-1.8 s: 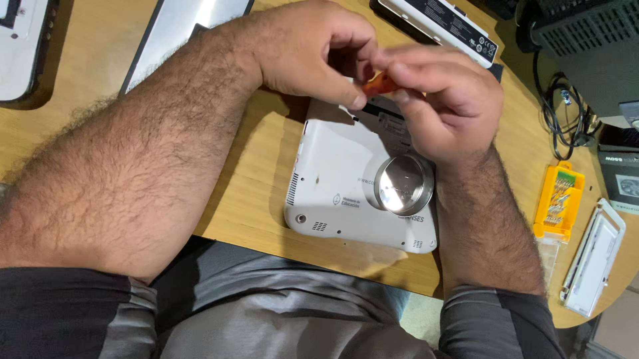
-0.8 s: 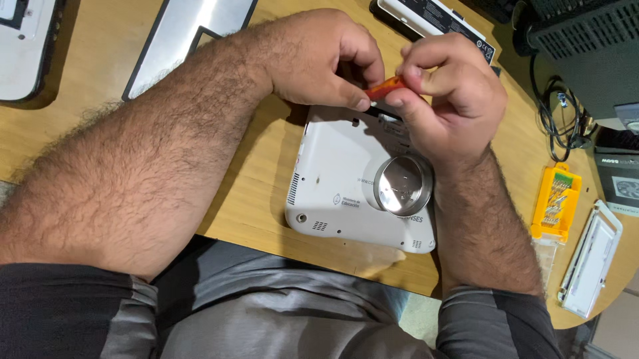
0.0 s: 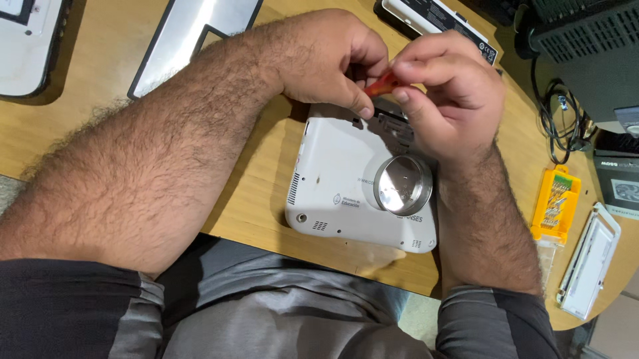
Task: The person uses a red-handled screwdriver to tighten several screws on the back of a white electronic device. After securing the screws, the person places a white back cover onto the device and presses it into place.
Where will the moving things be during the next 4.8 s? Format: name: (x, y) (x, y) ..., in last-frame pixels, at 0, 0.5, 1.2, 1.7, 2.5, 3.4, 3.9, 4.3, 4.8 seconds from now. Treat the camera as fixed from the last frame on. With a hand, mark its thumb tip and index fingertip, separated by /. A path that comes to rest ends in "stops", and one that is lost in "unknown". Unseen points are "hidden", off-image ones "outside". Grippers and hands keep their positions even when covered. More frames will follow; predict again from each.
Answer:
left hand: (368, 114)/(359, 93) (345, 83)/(368, 80) (357, 103)/(364, 96) (358, 103)/(363, 96) (358, 58)/(376, 68) (356, 103)/(363, 108) (358, 113)/(359, 99) (358, 108)/(365, 102) (362, 40)/(376, 52)
right hand: (396, 83)/(400, 71) (395, 85)/(401, 72) (396, 99)/(401, 78) (397, 90)/(401, 75) (388, 88)/(422, 101) (398, 99)/(396, 84) (398, 80)/(393, 69) (391, 92)/(396, 84) (395, 82)/(397, 69)

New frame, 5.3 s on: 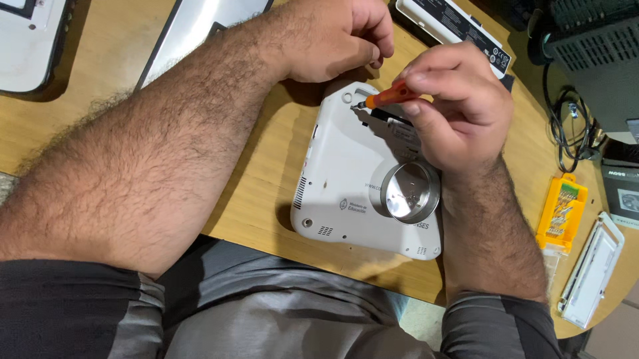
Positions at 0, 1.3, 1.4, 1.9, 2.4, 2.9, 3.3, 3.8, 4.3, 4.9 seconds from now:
left hand: (374, 52)/(389, 55) (372, 74)/(387, 73) (370, 74)/(387, 73) (362, 89)/(380, 82) (362, 87)/(383, 81) (356, 88)/(380, 88) (356, 84)/(380, 84) (362, 80)/(368, 81) (358, 79)/(381, 86) (370, 116)/(374, 88)
right hand: (407, 94)/(412, 80) (382, 110)/(420, 88) (407, 90)/(419, 77) (385, 112)/(422, 110) (381, 96)/(437, 97) (380, 114)/(421, 83) (396, 89)/(434, 93) (388, 97)/(417, 107) (410, 85)/(424, 93) (386, 91)/(423, 95)

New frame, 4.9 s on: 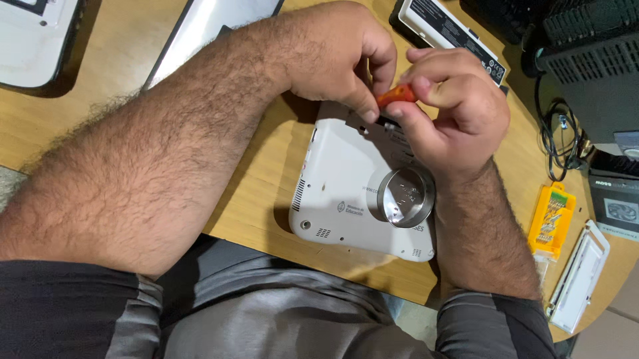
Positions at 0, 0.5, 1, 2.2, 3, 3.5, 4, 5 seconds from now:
red-handled screwdriver: (395, 96) (392, 97) (394, 98) (387, 97) (434, 93) (537, 202) (467, 223) (504, 228)
round metal screw dish: (405, 197) (405, 197) (405, 197) (405, 197) (405, 197) (405, 197) (405, 197) (416, 205)
left hand: (374, 123)/(378, 96) (372, 140)/(378, 105) (373, 138)/(379, 105) (361, 86)/(374, 75) (349, 84)/(369, 83) (357, 111)/(379, 99) (355, 95)/(377, 94) (421, 219)/(432, 203)
right hand: (391, 100)/(426, 105) (385, 103)/(427, 111) (384, 114)/(430, 104) (384, 107)/(409, 94) (433, 97)/(484, 79) (558, 206)/(597, 216) (464, 231)/(486, 220) (516, 234)/(549, 233)

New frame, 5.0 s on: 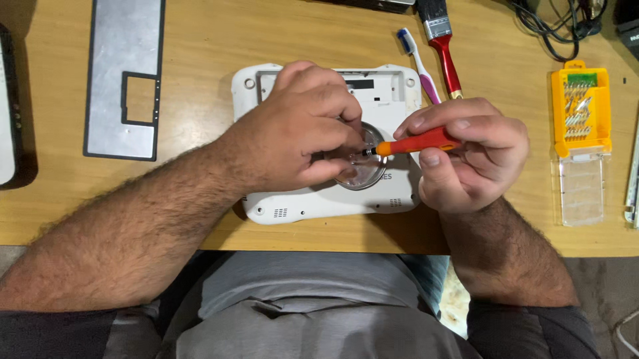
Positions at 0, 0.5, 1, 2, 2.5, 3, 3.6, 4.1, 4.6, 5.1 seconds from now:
red-handled screwdriver: (415, 144) (405, 150) (398, 159) (395, 140) (393, 139) (424, 133) (422, 138) (417, 146) (427, 154) (426, 158)
left hand: (356, 168)/(354, 148) (360, 167)/(347, 151) (359, 168)/(346, 154) (349, 153)/(348, 149) (341, 150)/(343, 148) (350, 165)/(361, 136) (354, 151)/(356, 144) (348, 138)/(354, 141) (355, 137)/(354, 138) (355, 138)/(357, 139)
right hand: (433, 145)/(461, 129) (418, 157)/(437, 138) (404, 173)/(427, 153) (393, 143)/(409, 127) (387, 143)/(402, 125) (435, 138)/(460, 117) (430, 147)/(457, 126) (417, 159)/(451, 142) (431, 176)/(460, 164) (430, 179)/(459, 167)

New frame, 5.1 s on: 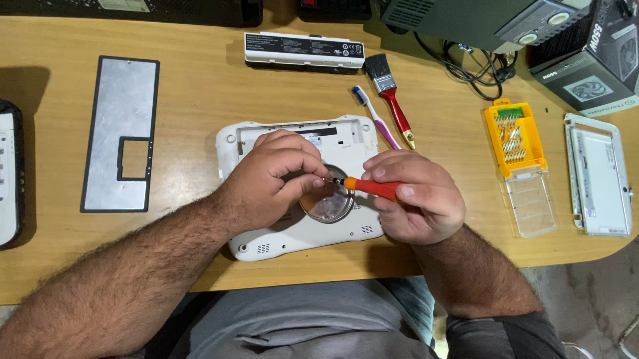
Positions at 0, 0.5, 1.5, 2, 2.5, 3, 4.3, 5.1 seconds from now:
red-handled screwdriver: (374, 187) (366, 193) (380, 234) (373, 231) (376, 231) (374, 236) stops
left hand: (323, 177)/(324, 177) (327, 193)/(329, 176) (288, 136)/(284, 119) (289, 138)/(286, 123) (289, 140)/(287, 124) (290, 142)/(288, 124) (191, 50)/(218, 36) (277, 119)/(274, 108)
right hand: (381, 204)/(398, 192) (365, 204)/(390, 188) (382, 236)/(394, 229) (372, 236)/(380, 227) (389, 239)/(387, 222) (382, 247)/(381, 233) (375, 247)/(383, 248) (370, 259)/(385, 241)

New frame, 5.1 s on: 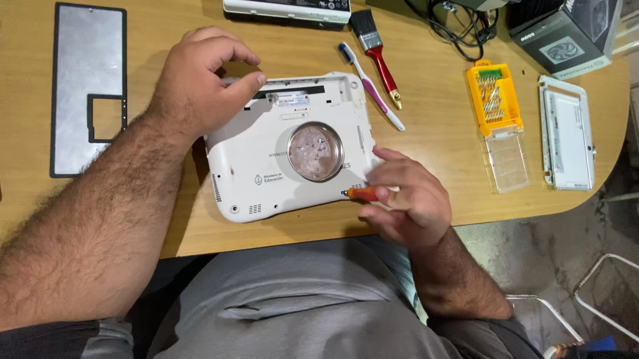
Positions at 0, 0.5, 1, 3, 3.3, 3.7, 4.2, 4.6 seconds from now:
red-handled screwdriver: (366, 193) (362, 195) (362, 193) (382, 105) (367, 109) (349, 114) (345, 115) (356, 113)
left hand: (260, 76)/(256, 63) (267, 91)/(263, 77) (270, 94)/(264, 79) (156, 27)/(146, 56) (267, 110)/(287, 79) (289, 135)/(298, 119) (293, 141)/(298, 126) (313, 146)/(314, 128)
right hand: (361, 212)/(377, 192) (365, 201)/(374, 200) (359, 197)/(378, 203) (401, 102)/(416, 87) (377, 112)/(398, 96) (357, 120)/(370, 105) (357, 119)/(370, 103) (370, 116)/(392, 101)

